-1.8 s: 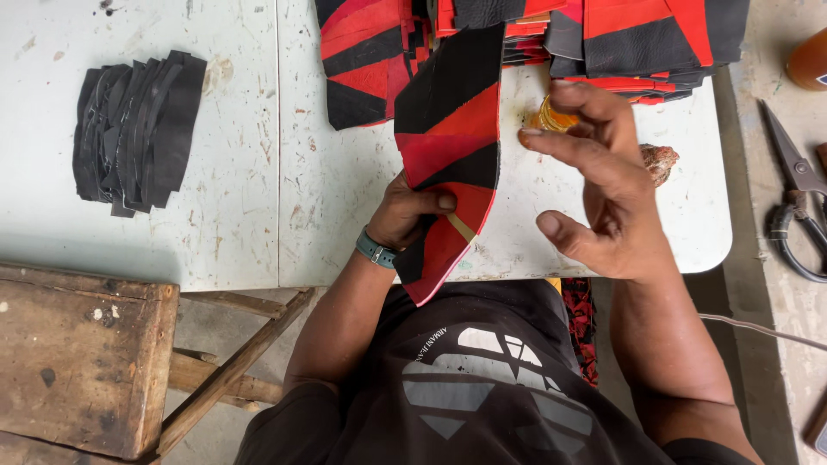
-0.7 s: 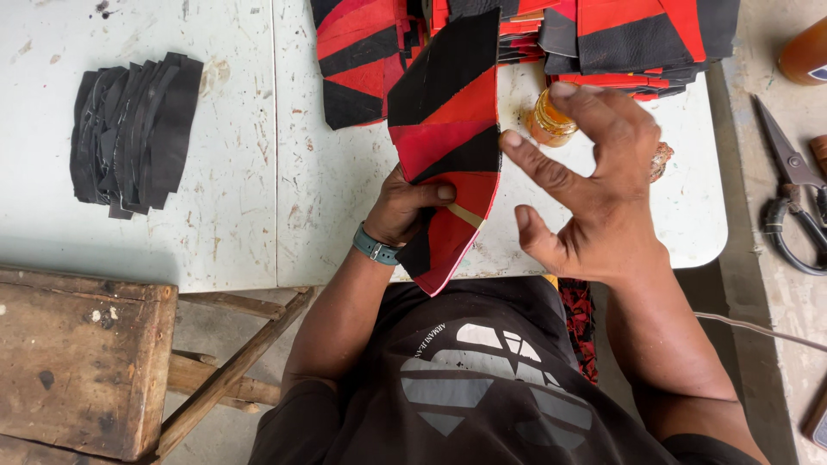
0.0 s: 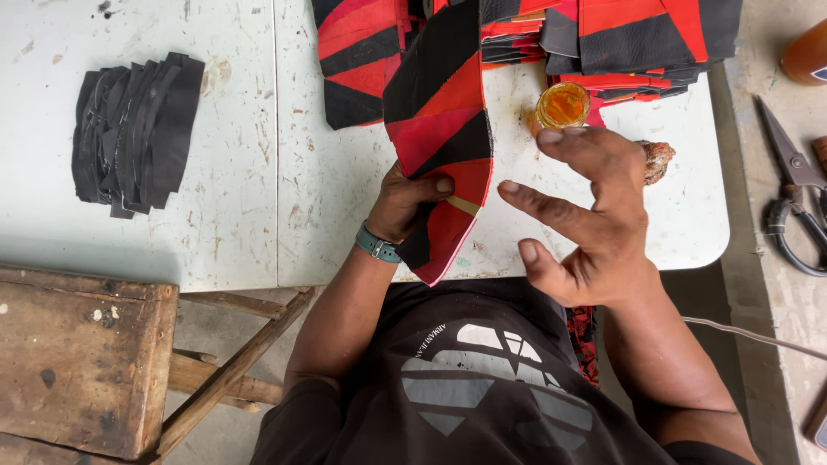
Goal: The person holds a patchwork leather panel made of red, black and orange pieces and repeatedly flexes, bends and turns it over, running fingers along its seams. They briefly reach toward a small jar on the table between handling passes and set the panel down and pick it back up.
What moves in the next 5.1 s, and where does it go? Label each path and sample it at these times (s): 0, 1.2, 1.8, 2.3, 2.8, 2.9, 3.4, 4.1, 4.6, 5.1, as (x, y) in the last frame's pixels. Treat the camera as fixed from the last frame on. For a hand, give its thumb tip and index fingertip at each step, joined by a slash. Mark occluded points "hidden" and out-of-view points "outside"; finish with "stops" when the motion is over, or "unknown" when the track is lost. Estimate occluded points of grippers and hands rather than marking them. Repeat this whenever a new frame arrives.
red and black patchwork panel with thin beige stripe: (442, 134) (440, 134) (431, 154) (430, 136) (442, 134) (441, 133) (438, 128) (429, 121) (400, 128) (412, 154)
left hand: (447, 185)/(451, 144) (441, 183)/(446, 139) (434, 193)/(428, 152) (439, 179)/(435, 140) (453, 179)/(455, 139) (453, 178)/(454, 136) (450, 174)/(449, 133) (434, 175)/(430, 131) (410, 176)/(404, 137) (416, 181)/(408, 135)
right hand: (512, 247)/(502, 185) (545, 174)/(553, 114) (560, 159)/(573, 118) (585, 161)/(590, 116) (548, 226)/(519, 167) (552, 223)/(527, 160) (548, 231)/(522, 178) (514, 201)/(573, 111) (561, 160)/(573, 107) (575, 157)/(579, 110)

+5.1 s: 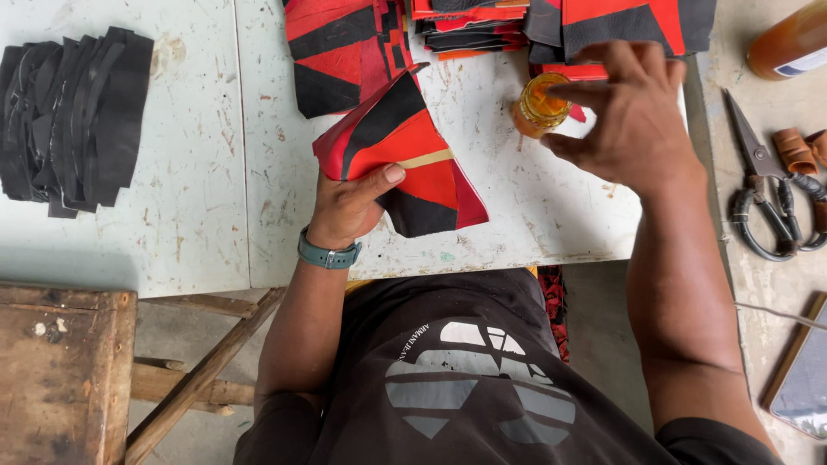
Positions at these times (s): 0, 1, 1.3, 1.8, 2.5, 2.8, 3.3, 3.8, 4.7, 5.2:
red and black patchwork panel with thin beige stripe: (390, 145) (411, 139) (408, 135) (408, 141) (405, 135) (397, 129) (381, 122) (395, 128) (435, 147) (447, 151)
left hand: (396, 173)/(386, 125) (415, 162)/(407, 103) (405, 160)/(398, 105) (402, 162)/(397, 125) (402, 154)/(390, 103) (397, 150)/(385, 100) (382, 143)/(368, 92) (396, 152)/(388, 95) (425, 193)/(434, 126) (445, 215)/(447, 161)
right hand: (552, 148)/(556, 100) (522, 232)/(502, 178) (525, 237)/(502, 181) (522, 235)/(495, 174) (535, 242)/(499, 172) (517, 244)/(491, 173) (498, 247)/(500, 200) (526, 279)/(506, 221) (497, 216)/(483, 153) (492, 188)/(567, 46)

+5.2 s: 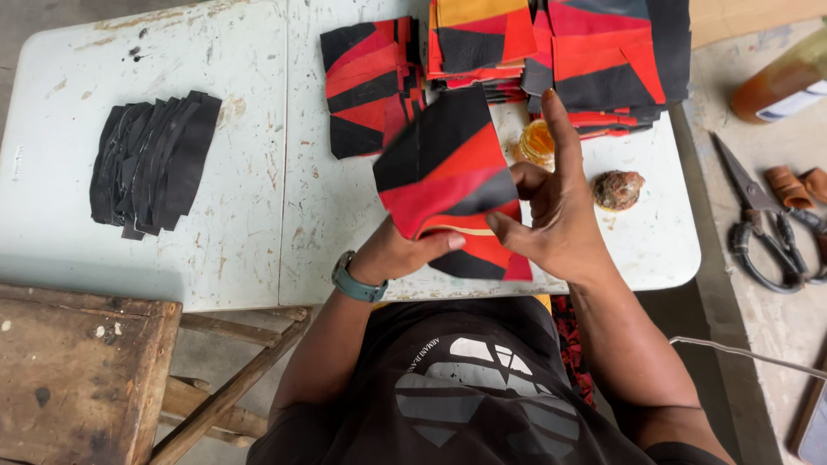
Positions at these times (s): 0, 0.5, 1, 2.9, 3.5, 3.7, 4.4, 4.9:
red and black patchwork panel with thin beige stripe: (452, 183) (402, 207) (335, 48) hidden (356, 88) stops
red and black patchwork panel with wide mustard stripe: (481, 23) (481, 23) (481, 23) hidden (426, 187) (425, 289) (406, 293) (402, 256)
left hand: (456, 246)/(458, 197) (346, 167)/(345, 142) (315, 49)/(318, 51) (539, 40)/(534, 15) (368, 209)/(386, 190) (387, 225)/(429, 187) (357, 309)/(351, 285) (367, 263)/(363, 239)
right hand: (496, 219)/(558, 96) (485, 268)/(551, 127) (586, 221)/(707, 154) (657, 125)/(787, 56) (505, 218)/(580, 113) (514, 236)/(554, 128) (539, 186)/(555, 144) (571, 195)/(570, 155)

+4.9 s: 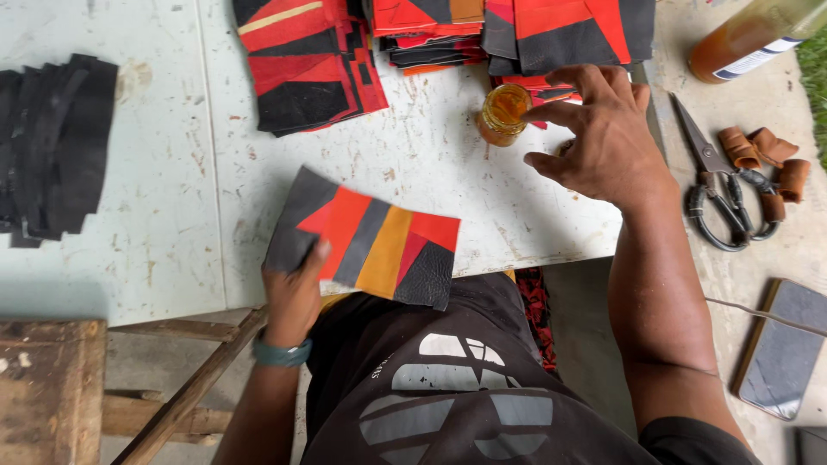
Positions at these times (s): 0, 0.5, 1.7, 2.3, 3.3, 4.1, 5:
red and black patchwork panel with wide mustard stripe: (364, 240) (383, 200) (418, 210) (417, 212) (420, 213) (429, 225) (399, 212)
left hand: (326, 248)/(319, 222) (364, 153)/(362, 120) (422, 172)/(429, 139) (421, 174)/(427, 143) (421, 168)/(425, 141) (392, 200)/(393, 161) (402, 185)/(408, 156)
right hand: (533, 162)/(532, 120) (543, 151)/(540, 117) (485, 192)/(487, 122) (486, 212)/(476, 154) (487, 246)/(471, 190) (527, 138)/(530, 106) (485, 217)/(472, 132)

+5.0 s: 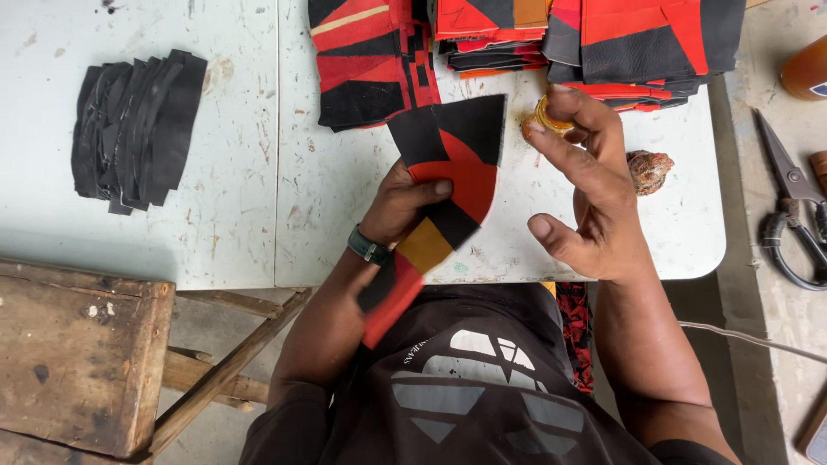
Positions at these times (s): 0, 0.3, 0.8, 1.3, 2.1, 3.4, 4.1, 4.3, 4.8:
red and black patchwork panel with wide mustard stripe: (442, 213) (442, 215) (444, 210) (447, 205) (453, 198) (434, 145) (446, 138) (445, 140) (444, 133)
left hand: (447, 186)/(457, 158) (446, 185)/(453, 155) (445, 176)/(452, 151) (450, 174)/(456, 144) (445, 162)/(446, 129) (443, 180)/(441, 145) (453, 181)/(460, 147) (452, 178)/(460, 146) (453, 170)/(458, 141)
right hand: (527, 225)/(522, 138) (522, 205)/(522, 123) (523, 240)/(515, 182) (510, 224)/(509, 158) (524, 212)/(559, 115) (593, 199)/(595, 154) (526, 234)/(516, 173) (524, 234)/(514, 179) (509, 247)/(501, 191)

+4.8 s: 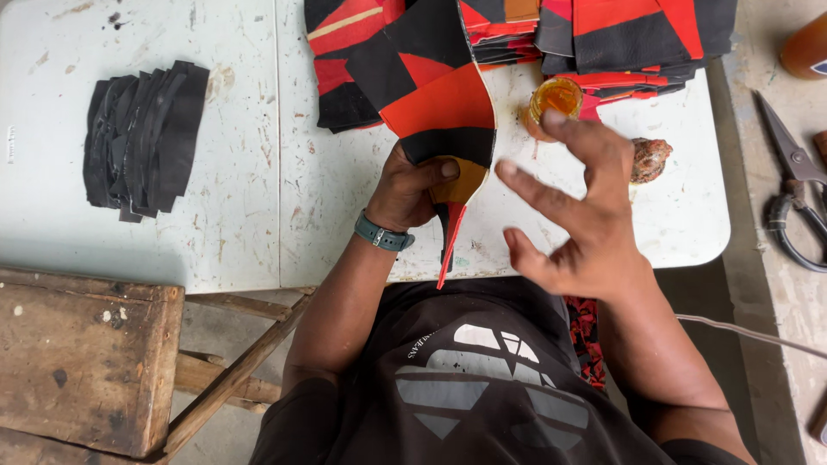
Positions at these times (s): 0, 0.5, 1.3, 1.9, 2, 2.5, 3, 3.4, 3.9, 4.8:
red and black patchwork panel with wide mustard stripe: (442, 129) (443, 124) (411, 134) (416, 114) (423, 115) (422, 120) (405, 122) (405, 104) (358, 122) (412, 112)
left hand: (452, 166)/(457, 137) (454, 163)/(458, 131) (432, 189)/(431, 150) (446, 166)/(444, 129) (448, 170)/(450, 130) (447, 176)/(448, 136) (437, 172)/(437, 133) (427, 173)/(429, 123) (403, 180)/(397, 141) (449, 175)/(450, 136)
right hand: (510, 240)/(498, 184) (506, 235)/(496, 191) (560, 146)/(564, 108) (569, 219)/(559, 171) (552, 222)/(536, 171) (540, 215)/(523, 168) (534, 223)/(514, 169) (509, 197)/(567, 92) (566, 154)/(569, 102) (546, 230)/(521, 161)

